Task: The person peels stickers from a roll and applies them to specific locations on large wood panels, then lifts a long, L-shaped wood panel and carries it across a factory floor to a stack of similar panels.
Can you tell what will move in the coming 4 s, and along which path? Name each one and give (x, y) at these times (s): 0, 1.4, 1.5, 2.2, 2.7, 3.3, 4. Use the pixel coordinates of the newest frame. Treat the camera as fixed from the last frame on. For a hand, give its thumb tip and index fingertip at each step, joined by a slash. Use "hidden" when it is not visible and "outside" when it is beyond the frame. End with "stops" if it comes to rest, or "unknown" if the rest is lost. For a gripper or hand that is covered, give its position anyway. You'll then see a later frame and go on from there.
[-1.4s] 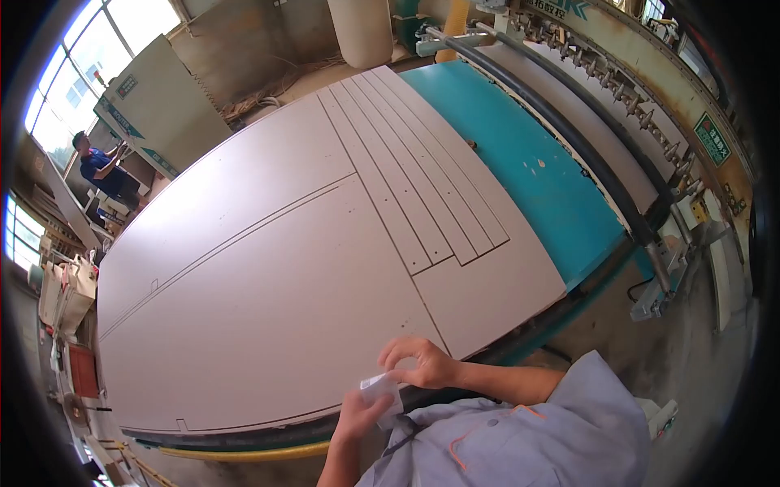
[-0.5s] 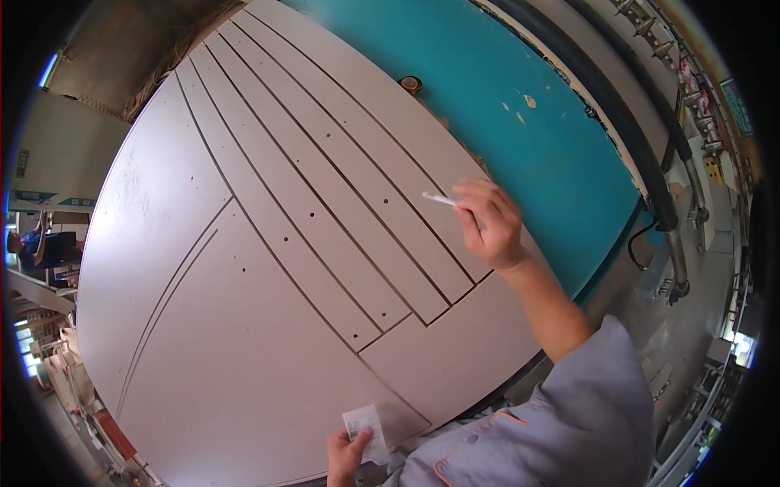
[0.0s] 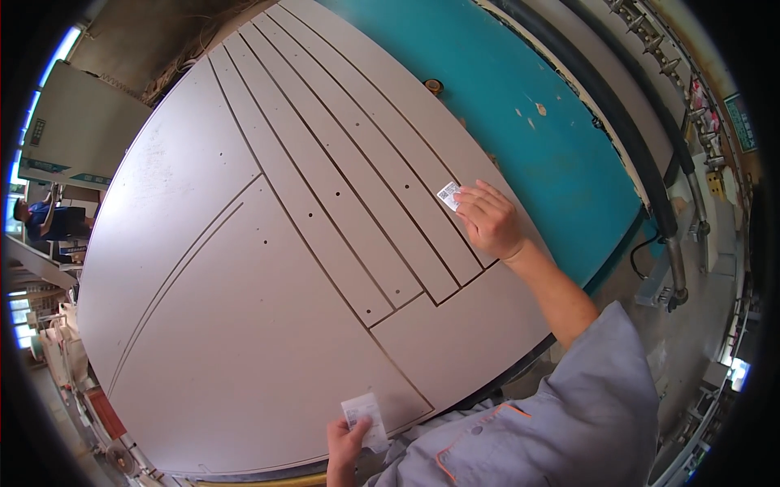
white label backing strip: (364, 421) (369, 413) (377, 412) (383, 415) (378, 409) (373, 411) (368, 406)
white printed sticker: hidden (350, 381) (365, 384) (377, 389) (420, 210) (426, 220) (430, 224)
left hand: (366, 418)/(370, 416) (366, 397)/(368, 389) (375, 398)/(378, 390) (384, 403)/(389, 391) (381, 407)/(381, 391) (375, 408)/(374, 391) (368, 396)/(369, 385)
right hand: (465, 210)/(462, 206) (381, 404)/(386, 398) (388, 398)/(393, 388) (389, 380)/(382, 377) (435, 214)/(435, 214) (434, 240)/(432, 225) (381, 405)/(378, 392)

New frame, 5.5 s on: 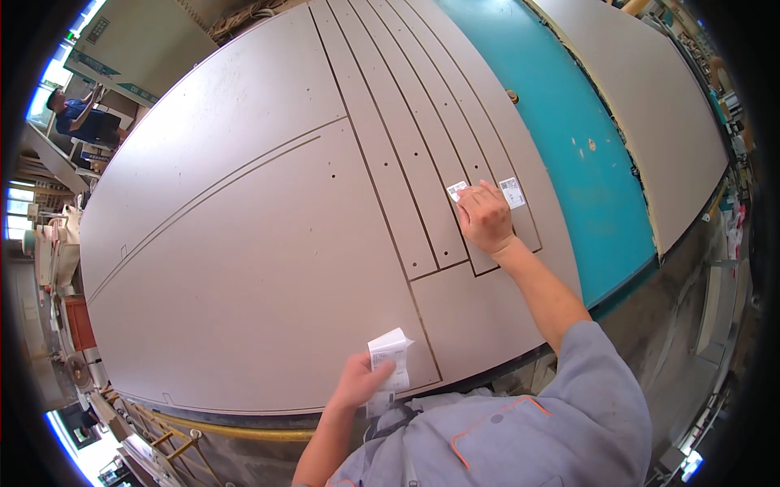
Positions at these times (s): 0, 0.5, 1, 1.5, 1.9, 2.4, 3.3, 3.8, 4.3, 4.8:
white label backing strip: (389, 365) (389, 366) (381, 354) (385, 348) (385, 366) (383, 357) (375, 350) (371, 364) (383, 348) (374, 363)
white printed sticker: hidden hidden (379, 332) (383, 314) (383, 339) (424, 190) (433, 205) stops
white printed sticker: hidden hidden hidden hidden hidden hidden (374, 324) (367, 333) (395, 224) hidden
left hand: (392, 364)/(397, 356) (390, 363)/(395, 355) (384, 342)/(389, 335) (386, 337)/(390, 332) (393, 359)/(395, 354) (385, 358)/(388, 350) (378, 334)/(379, 327) (374, 341)/(379, 335) (388, 353)/(392, 343) (375, 358)/(380, 352)
right hand: (465, 204)/(463, 201) (453, 223)/(454, 196) (413, 332)/(412, 317) (409, 329)/(403, 301) (399, 342)/(391, 331) (440, 197)/(439, 193) (388, 338)/(387, 327) (382, 338)/(370, 320) (415, 225)/(415, 222) (400, 224)/(392, 213)

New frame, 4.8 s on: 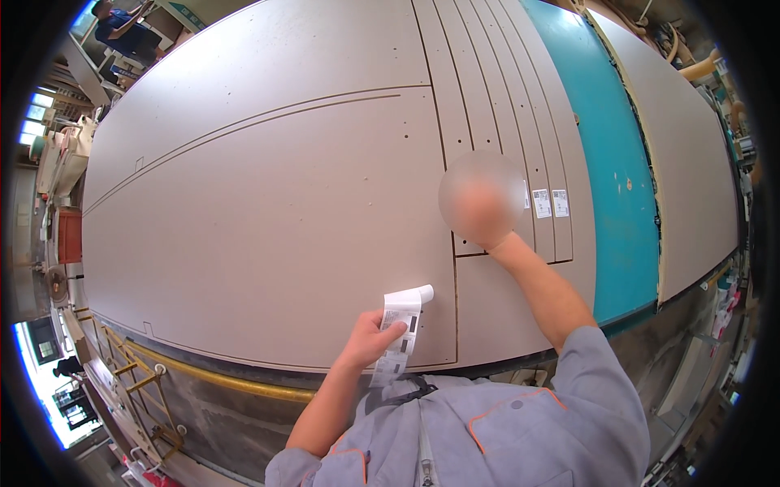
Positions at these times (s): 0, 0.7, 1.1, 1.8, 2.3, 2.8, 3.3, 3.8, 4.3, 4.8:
white label backing strip: (401, 329) (396, 335) (384, 346) (315, 425) (239, 447) (206, 415) (154, 360) (134, 324) (148, 322) (159, 320)
white printed sticker: hidden hidden hidden (300, 424) (226, 446) (180, 355) (186, 273) stops
left hand: (404, 324)/(408, 319) (401, 330)/(405, 323) (387, 339)/(390, 328) (319, 424)/(325, 414) (245, 447)/(247, 442) (205, 423)/(207, 416) (152, 367)/(153, 361) (130, 320)/(132, 312) (148, 317)/(153, 312) (161, 310)/(168, 306)
right hand: (460, 198)/(457, 186) (450, 221)/(458, 185) (444, 279)/(446, 254) (324, 424)/(307, 416) (231, 440)/(231, 438) (189, 350)/(190, 350) (197, 279)/(194, 272) (190, 319)/(188, 298) (145, 312)/(146, 307) (157, 294)/(157, 291)

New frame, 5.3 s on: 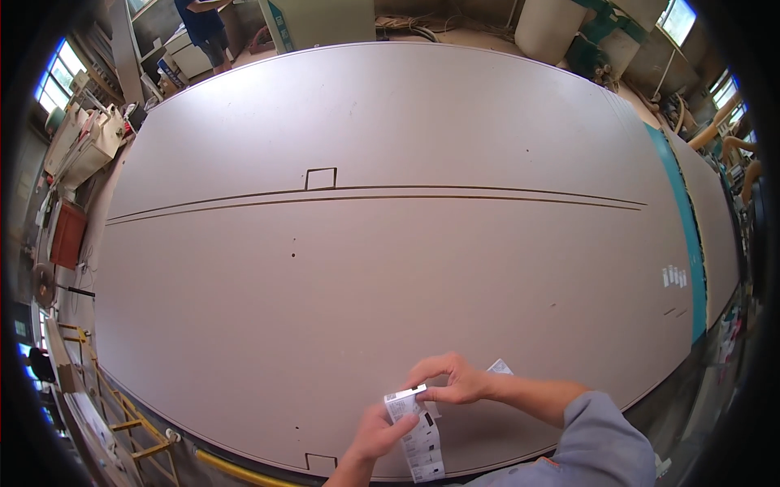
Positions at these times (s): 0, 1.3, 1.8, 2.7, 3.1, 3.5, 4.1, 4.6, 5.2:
white label backing strip: (417, 430) (379, 466) outside outside (434, 472) (487, 439) (484, 455) stops
white printed sticker: (406, 394) (435, 138) (435, 138) (435, 138) (435, 138) (435, 138) hidden hidden hidden
left hand: (413, 417)/(418, 405) (394, 441)/(389, 424) outside outside outside outside outside outside unknown
right hand: (421, 397)/(408, 388) (444, 177)/(444, 156) outside outside/(394, 486) (459, 443)/(457, 441) (506, 415)/(505, 406) outside outside outside

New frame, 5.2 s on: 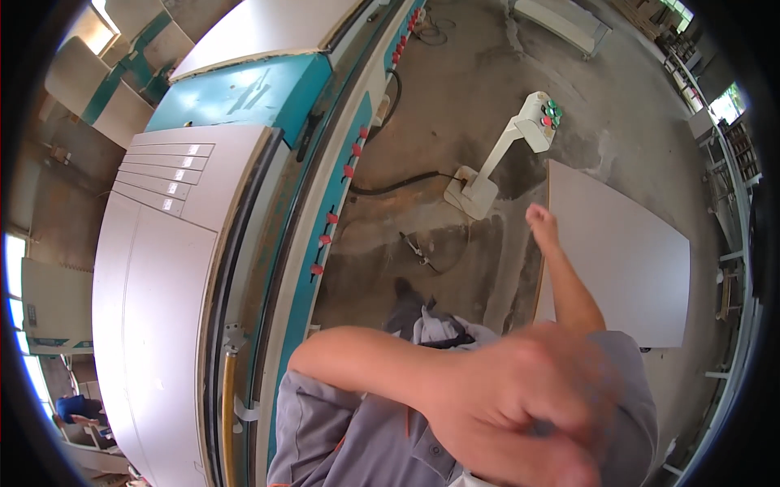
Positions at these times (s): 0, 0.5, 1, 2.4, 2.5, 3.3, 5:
long L-shaped wood panel offcut: (222, 183) (222, 183) (222, 183) (245, 175) (247, 174) (263, 181) (461, 76)
left hand: (558, 485)/(563, 454) (695, 111)/(682, 135) (705, 111)/(678, 114) (205, 330)/(219, 337) (206, 329)/(219, 336) (172, 349)/(172, 354) outside
right hand: (532, 216)/(534, 208) (546, 120)/(550, 120) (536, 101)/(539, 101) (243, 143)/(246, 141) (243, 143)/(245, 141) (249, 121)/(254, 130) (553, 51)/(546, 49)

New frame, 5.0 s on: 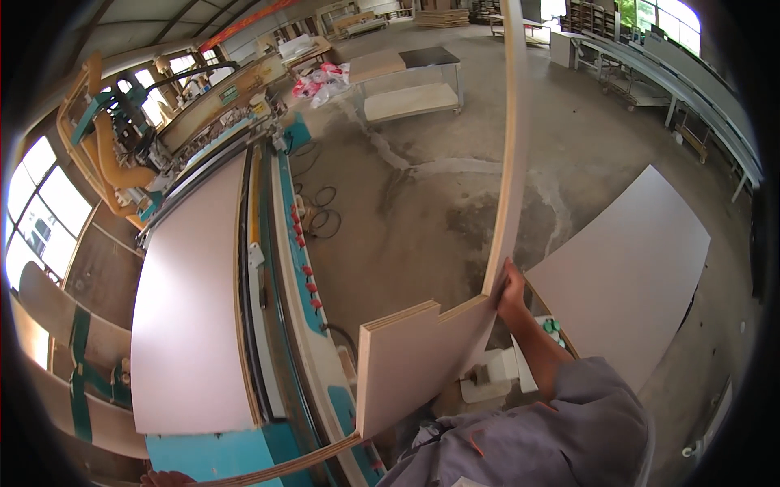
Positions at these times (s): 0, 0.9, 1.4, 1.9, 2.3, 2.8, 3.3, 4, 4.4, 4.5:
long L-shaped wood panel offcut: (420, 359) (435, 116) (455, 71) (481, 52) (488, 39) (489, 29) (476, 13) (467, 7) stops
left hand: (152, 483)/(161, 483) (312, 78)/(320, 79) (362, 39)/(371, 40) (412, 22)/(419, 24) (420, 23)/(426, 24) (430, 20)/(436, 20) (438, 11)/(441, 13) (446, 3)/(447, 6) outside/(444, 3) outside/(441, 3)
right hand: (511, 257)/(497, 254) (584, 171)/(571, 173) (574, 136)/(564, 133) (573, 108)/(569, 106) (576, 64)/(572, 64) (559, 40)/(557, 41) (527, 17)/(525, 17) (495, 9)/(495, 11) (486, 7)/(485, 8) (485, 7)/(484, 8)

